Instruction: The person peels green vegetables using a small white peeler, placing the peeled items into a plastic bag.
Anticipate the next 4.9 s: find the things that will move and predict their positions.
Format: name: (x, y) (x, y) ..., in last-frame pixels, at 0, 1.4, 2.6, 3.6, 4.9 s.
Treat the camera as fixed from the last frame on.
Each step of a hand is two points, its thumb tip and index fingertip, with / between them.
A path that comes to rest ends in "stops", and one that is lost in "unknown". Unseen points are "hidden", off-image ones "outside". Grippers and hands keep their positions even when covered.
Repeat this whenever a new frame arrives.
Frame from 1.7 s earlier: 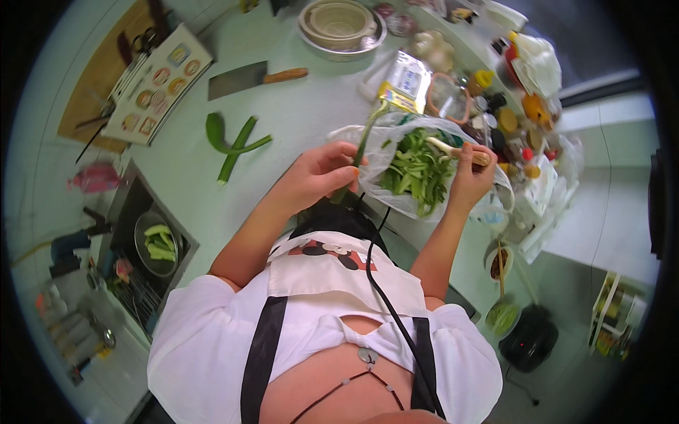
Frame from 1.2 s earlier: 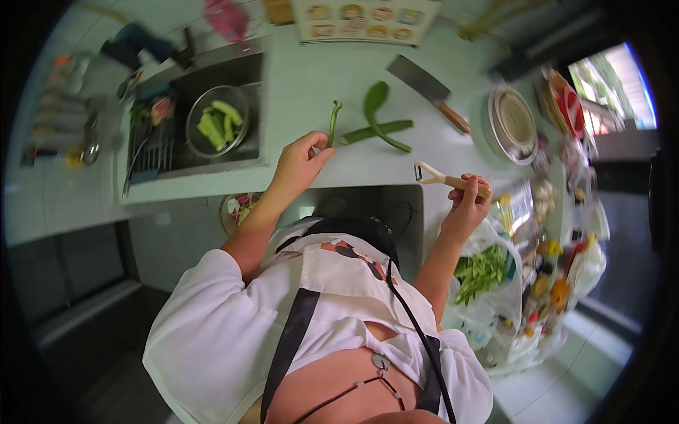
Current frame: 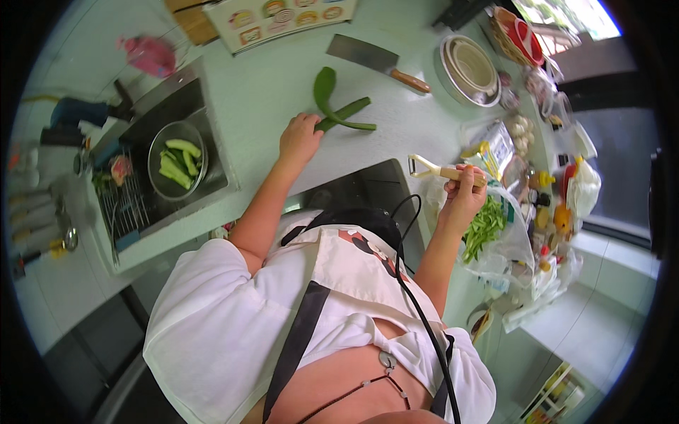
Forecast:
white peeler with wooden handle: (443, 172) (501, 249) (507, 231) (499, 236) (503, 251)
curved green gourd: (330, 113) (500, 196) (519, 225) (520, 215) (475, 217)
thick green gourd end: hidden hidden hidden (390, 118) (413, 137)
left hand: (319, 132)/(317, 121) (489, 178)/(485, 203) (482, 234)/(488, 212) (393, 130)/(400, 110) (472, 212)/(472, 214)
right hand: (471, 167)/(469, 168) (515, 256)/(512, 257) (505, 218)/(501, 221) (493, 224)/(495, 235) (523, 256)/(516, 253)

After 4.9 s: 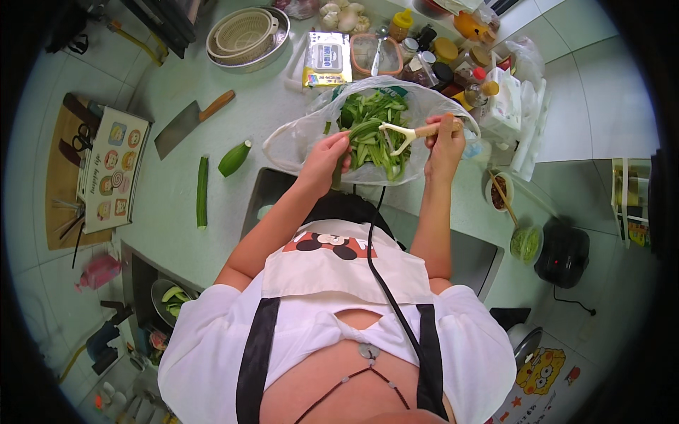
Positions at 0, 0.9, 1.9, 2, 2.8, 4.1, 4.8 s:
white peeler with wooden handle: (418, 132) (403, 122) (391, 111) (410, 106) (398, 127) (410, 117) (397, 122)
curved green gourd: (348, 142) (346, 153) (352, 147) (351, 146) (355, 154) stops
right hand: (444, 114)/(436, 118) (429, 102)/(425, 110) (406, 101)/(408, 100) (404, 105)/(408, 102) (419, 107)/(415, 111) (431, 99)/(427, 102) (414, 101)/(412, 106)

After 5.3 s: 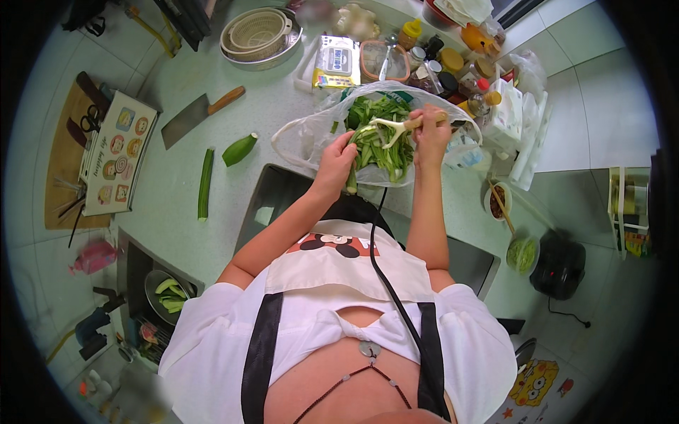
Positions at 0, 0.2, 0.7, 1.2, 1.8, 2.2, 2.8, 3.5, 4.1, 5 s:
white peeler with wooden handle: (408, 125) (392, 126) (400, 124) (404, 132) (378, 128) (399, 123) (409, 133) (390, 130) (391, 123) (406, 122)
left hand: (356, 145)/(358, 134) (360, 145)/(361, 133) (356, 147)/(361, 136) (353, 144)/(355, 132) (351, 144)/(351, 132) (349, 143)/(350, 131) (351, 146)/(360, 139) (359, 156)/(369, 147) (355, 156)/(363, 142) (347, 158)/(358, 145)
right hand: (429, 107)/(427, 111) (412, 104)/(410, 109) (419, 105)/(420, 108) (401, 114)/(406, 112) (371, 129)/(372, 123) (388, 123)/(394, 121) (414, 121)/(418, 118) (398, 103)/(402, 111) (402, 97)/(404, 104) (417, 97)/(419, 105)

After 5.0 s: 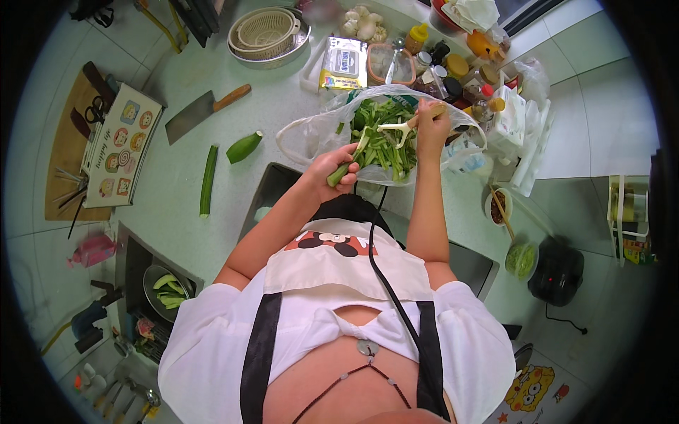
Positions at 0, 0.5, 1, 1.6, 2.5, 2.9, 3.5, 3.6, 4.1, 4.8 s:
white peeler with wooden handle: (411, 124) (411, 127) (399, 126) (417, 120) (406, 130) (403, 133) (408, 127) (419, 121) (398, 130) (401, 131)
curved green gourd: (351, 159) (359, 166) (360, 165) (357, 163) (359, 172) (362, 169) (365, 170) (368, 168) stops
left hand: (352, 159)/(363, 145) (359, 159)/(371, 151) (367, 148)/(368, 155) (363, 149)/(370, 151) (370, 159)/(375, 152) (372, 168)/(376, 161) (375, 170)/(379, 161) (375, 172)/(378, 161) (374, 173)/(376, 156) (367, 174)/(374, 153)
right hand: (422, 100)/(424, 108) (422, 102)/(425, 109) (409, 100)/(412, 109) (426, 99)/(427, 107) (415, 103)/(418, 110) (409, 105)/(413, 112) (418, 101)/(420, 109) (429, 99)/(430, 108) (404, 102)/(408, 109) (410, 103)/(412, 110)

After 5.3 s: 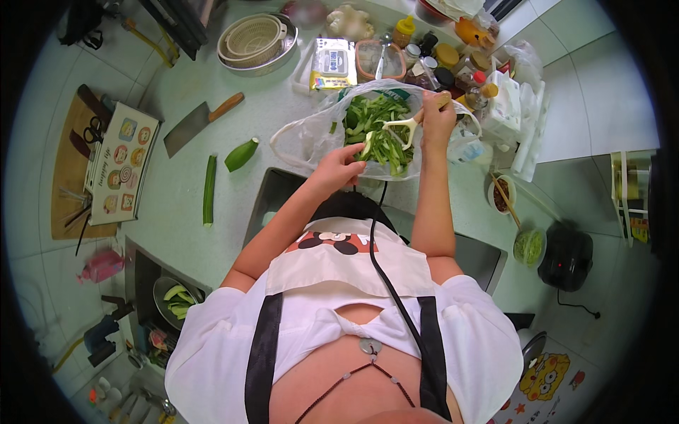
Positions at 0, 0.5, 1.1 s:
white peeler with wooden handle: (417, 118) (412, 121) (402, 125)
left hand: (365, 166)/(367, 148) (370, 160)/(378, 150) (364, 150)/(374, 149)
right hand: (425, 94)/(427, 101) (422, 99)/(422, 106) (413, 101)/(415, 108)

